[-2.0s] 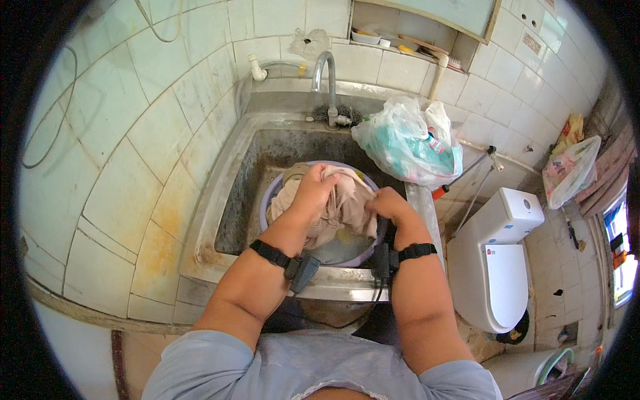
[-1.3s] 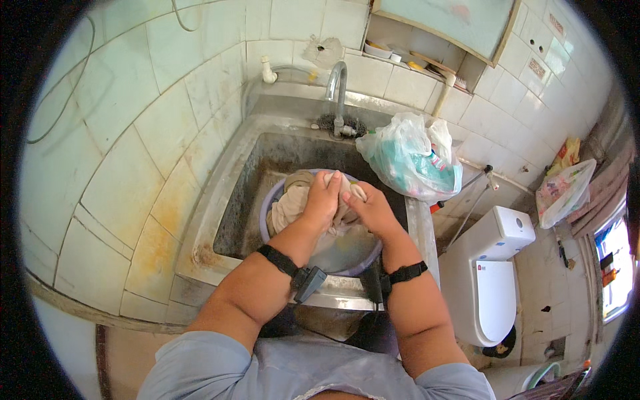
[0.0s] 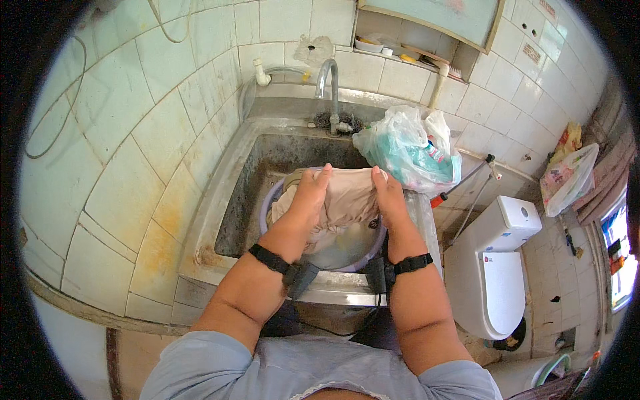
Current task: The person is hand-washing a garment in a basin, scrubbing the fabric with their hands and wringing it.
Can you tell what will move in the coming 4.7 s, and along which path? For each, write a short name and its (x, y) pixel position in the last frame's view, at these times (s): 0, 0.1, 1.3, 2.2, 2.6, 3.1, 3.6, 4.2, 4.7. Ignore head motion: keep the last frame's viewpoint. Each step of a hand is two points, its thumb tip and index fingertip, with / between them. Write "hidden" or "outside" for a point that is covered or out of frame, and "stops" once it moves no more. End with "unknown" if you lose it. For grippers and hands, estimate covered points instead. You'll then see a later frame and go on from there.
beige garment: (345, 200) (342, 200) (330, 207) (315, 204) (310, 203) (317, 205) (308, 205) (313, 205) (315, 205)
left hand: (324, 168)/(323, 173) (326, 172)/(323, 170) (329, 171)/(327, 169) (341, 184)/(352, 187) (333, 182)/(346, 184) (340, 181)/(355, 184) (327, 178)/(344, 184) (338, 182)/(353, 185) (340, 181)/(354, 185)
right hand: (375, 169)/(371, 173) (374, 169)/(370, 173) (352, 200)/(357, 199) (341, 184)/(350, 189) (333, 187)/(339, 188) (348, 178)/(354, 183) (327, 195)/(339, 197) (350, 179)/(352, 186) (349, 181)/(352, 186)

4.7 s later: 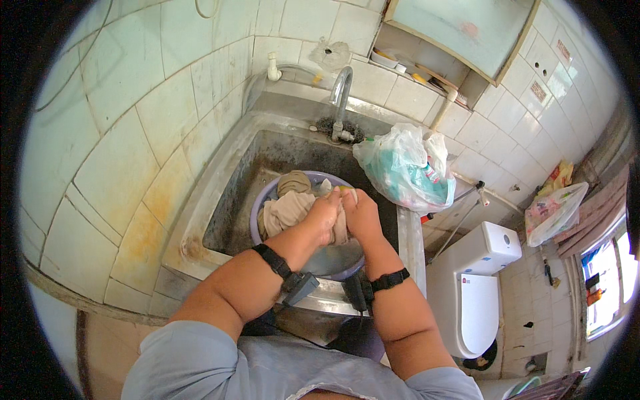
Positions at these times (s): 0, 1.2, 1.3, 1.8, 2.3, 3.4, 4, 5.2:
beige garment: (308, 210) (336, 212) (334, 213) (293, 207) (305, 209) stops
left hand: (336, 189)/(349, 195) (343, 190)/(343, 197) (336, 184)/(337, 190) (322, 182)/(329, 189) (342, 191)/(354, 197) (338, 189)/(349, 196) (330, 189)/(341, 196) (334, 187)/(349, 198)
right hand: (346, 191)/(347, 196) (360, 182)/(359, 189) (350, 185)/(352, 190) (321, 202)/(327, 202) (344, 194)/(346, 202) (345, 192)/(346, 200) (327, 198)/(327, 207) (339, 193)/(340, 203)

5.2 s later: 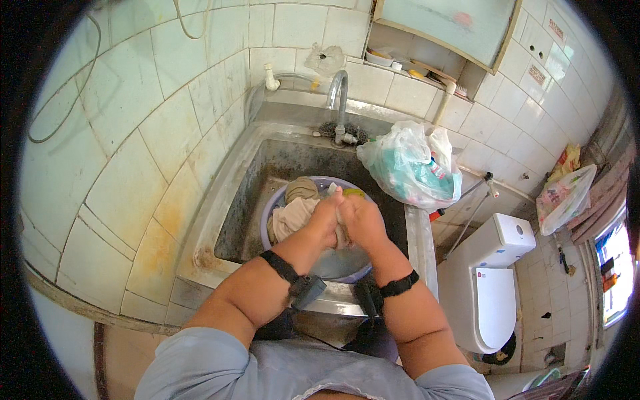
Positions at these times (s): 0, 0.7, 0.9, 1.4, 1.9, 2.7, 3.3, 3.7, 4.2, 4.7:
beige garment: (310, 214) (335, 221) (343, 214) (306, 216) (307, 215) (345, 215) (355, 211) (335, 226) (324, 218) (322, 214)
left hand: (342, 190)/(358, 200) (323, 177)/(335, 186) (332, 179)/(340, 185) (339, 189)/(354, 198) (337, 186)/(358, 194) (330, 174)/(332, 179) (345, 188)/(349, 216) (343, 184)/(334, 207) (354, 203)/(354, 219) (358, 211)/(353, 227)
right hand: (347, 196)/(349, 205) (343, 204)/(349, 198) (359, 190)/(363, 187) (331, 205)/(339, 199) (340, 196)/(349, 195) (371, 198)/(375, 192) (379, 188)/(378, 183) (361, 219)/(355, 212) (366, 259)/(353, 252) (368, 264)/(357, 259)

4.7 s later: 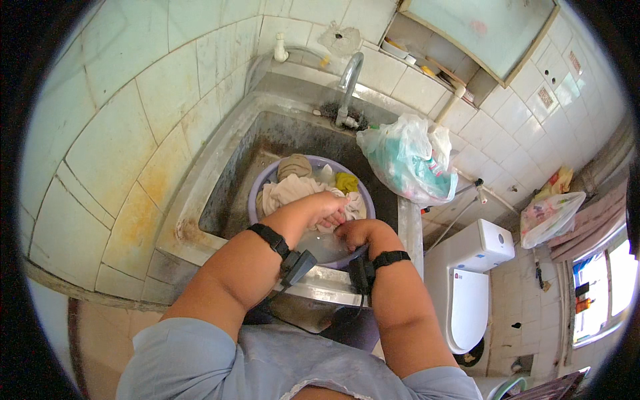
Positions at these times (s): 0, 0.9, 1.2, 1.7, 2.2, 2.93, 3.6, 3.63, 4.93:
beige garment: (312, 196) (338, 195) (303, 195) (305, 194) (308, 196) (302, 196) (312, 198) stops
left hand: (350, 197)/(342, 212) (340, 172)/(345, 178) (334, 175)/(350, 180) (338, 178)/(353, 186) (337, 175)/(351, 186) (336, 173)/(351, 183) (346, 176)/(359, 187) (346, 176)/(359, 187) (337, 172)/(351, 183)
right hand: (353, 252)/(342, 245) (365, 172)/(353, 170) (331, 189)/(339, 183) (333, 190)/(341, 188) (343, 184)/(349, 183) (339, 183)/(344, 189) (354, 177)/(355, 180) (354, 177)/(355, 181) (342, 182)/(345, 188)

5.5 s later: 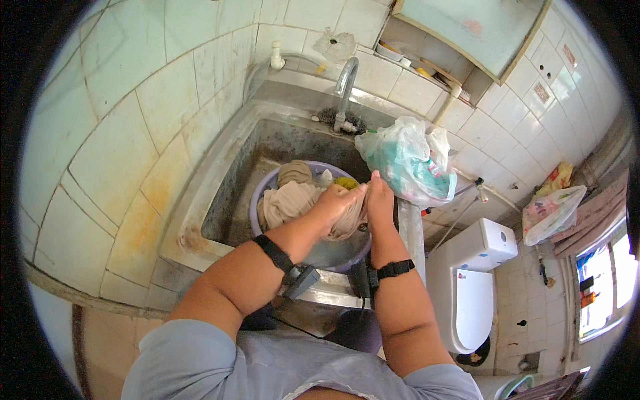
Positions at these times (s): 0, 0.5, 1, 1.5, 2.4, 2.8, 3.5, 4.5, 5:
beige garment: (315, 205) (303, 202) (303, 202) (340, 200) (327, 205) (324, 203) (319, 196) (318, 207) (327, 212)
left hand: (357, 186)/(360, 197) (337, 173)/(347, 182) (339, 176)/(350, 186) (338, 181)/(336, 162) (310, 194)/(298, 185) (306, 173)/(299, 174) (297, 151)/(294, 135) (316, 245)/(320, 248) (310, 242)/(320, 227)
right hand: (375, 174)/(366, 187) (339, 185)/(346, 195) (341, 181)/(347, 191) (376, 174)/(374, 183) (348, 213)/(352, 219) (368, 188)/(369, 194) (354, 219)/(351, 204) (349, 255)/(341, 248) (350, 227)/(350, 221)

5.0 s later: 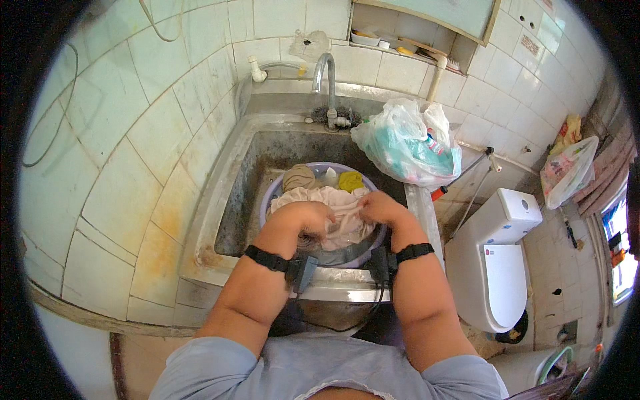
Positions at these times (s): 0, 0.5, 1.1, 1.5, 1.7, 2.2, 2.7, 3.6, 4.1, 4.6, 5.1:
beige garment: (335, 210) (341, 207) (342, 216) (340, 219) (345, 219) (344, 206) (335, 207) (347, 215) (343, 218) stops
left hand: (322, 242)/(331, 226) (336, 171)/(335, 171) (342, 178)/(358, 183) (341, 179)/(359, 184) (344, 179)/(358, 187) (335, 169)/(341, 173) (323, 168)/(326, 171) (341, 178)/(356, 182) stops
right hand: (361, 221)/(361, 215) (360, 175)/(359, 177) (348, 178)/(355, 182) (341, 180)/(349, 187) (351, 175)/(357, 183) (353, 178)/(354, 183) (336, 184)/(341, 184) (348, 176)/(352, 185) (347, 177)/(350, 187) (342, 180)/(347, 188) (341, 181)/(344, 187)

